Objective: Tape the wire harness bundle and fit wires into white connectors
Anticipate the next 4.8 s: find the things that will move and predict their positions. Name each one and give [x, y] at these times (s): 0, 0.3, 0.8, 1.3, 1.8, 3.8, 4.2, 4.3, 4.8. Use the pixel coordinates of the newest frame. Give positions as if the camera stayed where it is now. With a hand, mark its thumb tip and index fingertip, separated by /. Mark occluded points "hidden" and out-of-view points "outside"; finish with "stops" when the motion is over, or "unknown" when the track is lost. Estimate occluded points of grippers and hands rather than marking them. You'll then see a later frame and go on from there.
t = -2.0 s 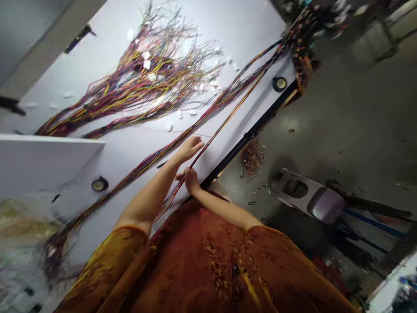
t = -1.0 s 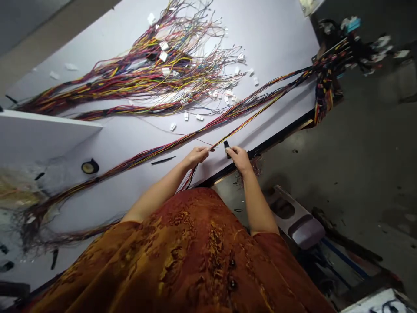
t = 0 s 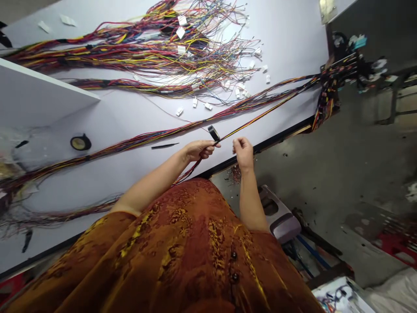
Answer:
black tape roll: [214, 133] [220, 145] [214, 139] [226, 160] hidden [248, 114] [183, 167] [171, 170] [162, 178]
thin red and yellow wire bundle: [200, 157] [200, 157] [200, 157] [206, 150] [202, 150] [176, 160] [155, 169] [143, 177] [141, 185]
left hand: [217, 144]/[218, 148] [217, 144]/[215, 149] [220, 144]/[218, 150] [218, 148]/[217, 151] [218, 143]/[212, 146] [121, 192]/[128, 197] [99, 201]/[109, 204] [90, 209]/[101, 210] [66, 214]/[75, 209]
right hand: [229, 136]/[230, 140] [216, 152]/[217, 150] [226, 139]/[230, 137] [221, 158]/[219, 153] [205, 161]/[207, 167] [243, 120]/[244, 116] [185, 162]/[191, 162] [180, 156]/[183, 160] [114, 194]/[113, 199]

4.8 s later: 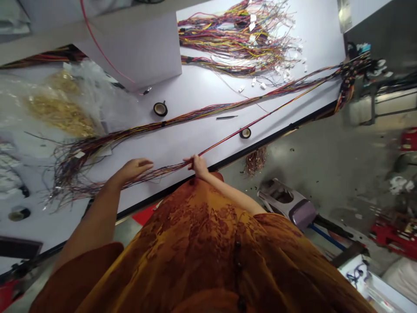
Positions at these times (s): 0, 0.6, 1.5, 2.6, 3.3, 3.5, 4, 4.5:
black tape roll: [245, 133] [242, 133] [178, 169] [164, 152] [178, 174] [177, 170] [192, 159] [202, 151]
thin red and yellow wire bundle: [220, 143] [220, 134] [223, 135] [225, 132] [226, 135] [226, 135] [224, 125] [224, 127]
left hand: [157, 166]/[155, 167] [181, 155]/[183, 159] [174, 162]/[172, 165] [173, 163]/[175, 166] [176, 163]/[175, 167] [177, 164]/[176, 166] [177, 156]/[174, 160] [177, 159]/[177, 158]
right hand: [193, 152]/[194, 156] [231, 143]/[229, 136] [179, 163]/[182, 166] [164, 159]/[166, 158] [177, 174]/[176, 167] [177, 176]/[177, 168] [166, 181]/[171, 180] [197, 155]/[200, 145]

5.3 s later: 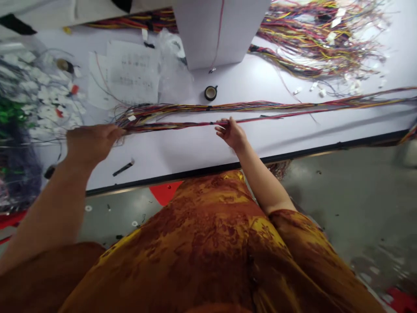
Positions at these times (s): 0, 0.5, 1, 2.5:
thin red and yellow wire bundle: [257, 118] [264, 111] [282, 112] [282, 112]
left hand: [126, 130]/[117, 132] [188, 126]/[185, 122] unknown
right hand: [227, 113]/[222, 120] [260, 171]/[259, 176] [372, 146]/[368, 143] outside/[407, 123]

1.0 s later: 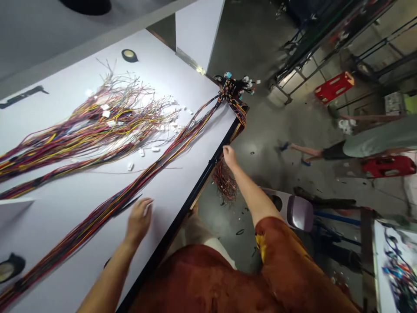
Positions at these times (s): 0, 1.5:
right hand: [223, 150]/[222, 149] [229, 114]/[229, 118]

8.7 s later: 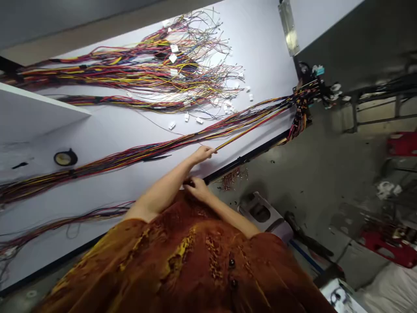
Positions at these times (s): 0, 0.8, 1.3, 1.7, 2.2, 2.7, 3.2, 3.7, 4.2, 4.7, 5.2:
black tape roll: [188, 183] [212, 163] [217, 166] [216, 165] [208, 153] [208, 153] [208, 155] [218, 173] [212, 169] [214, 161] [217, 157]
thin multicolored wire bundle: [199, 163] [197, 164] [195, 165] [195, 166] [195, 166] [194, 168] [196, 169] [200, 170] [199, 163] [194, 156] [160, 180]
left hand: [217, 149]/[219, 154] [209, 160]/[209, 163] [210, 160]/[210, 164] [210, 160]/[208, 163] [211, 159]/[210, 162] [211, 158]/[209, 163] [210, 160]/[211, 164] [214, 161]/[211, 165] [211, 156]/[207, 160] [205, 147]/[206, 156] [89, 222]/[97, 222]
right hand: [191, 178]/[193, 179] [211, 159]/[212, 159] [217, 169]/[218, 169] [218, 169]/[219, 169] [204, 154]/[207, 153] [211, 162]/[210, 157] [213, 151]/[212, 149] [215, 165]/[211, 160] [206, 167]/[209, 172] [206, 162]/[211, 159] [184, 153]/[184, 161]

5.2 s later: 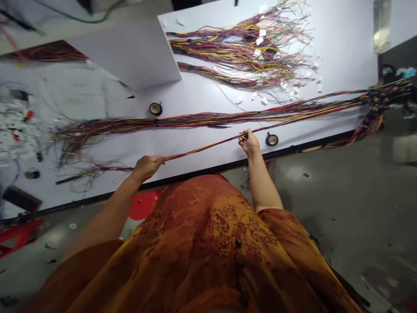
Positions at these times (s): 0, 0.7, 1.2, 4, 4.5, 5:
thin multicolored wire bundle: [225, 141] [187, 150] [182, 146] [103, 178] [178, 155] [177, 156]
left hand: [166, 157]/[167, 163] [132, 172]/[137, 171] unknown
right hand: [251, 123]/[247, 131] [158, 153]/[156, 158] [144, 153]/[138, 156] unknown

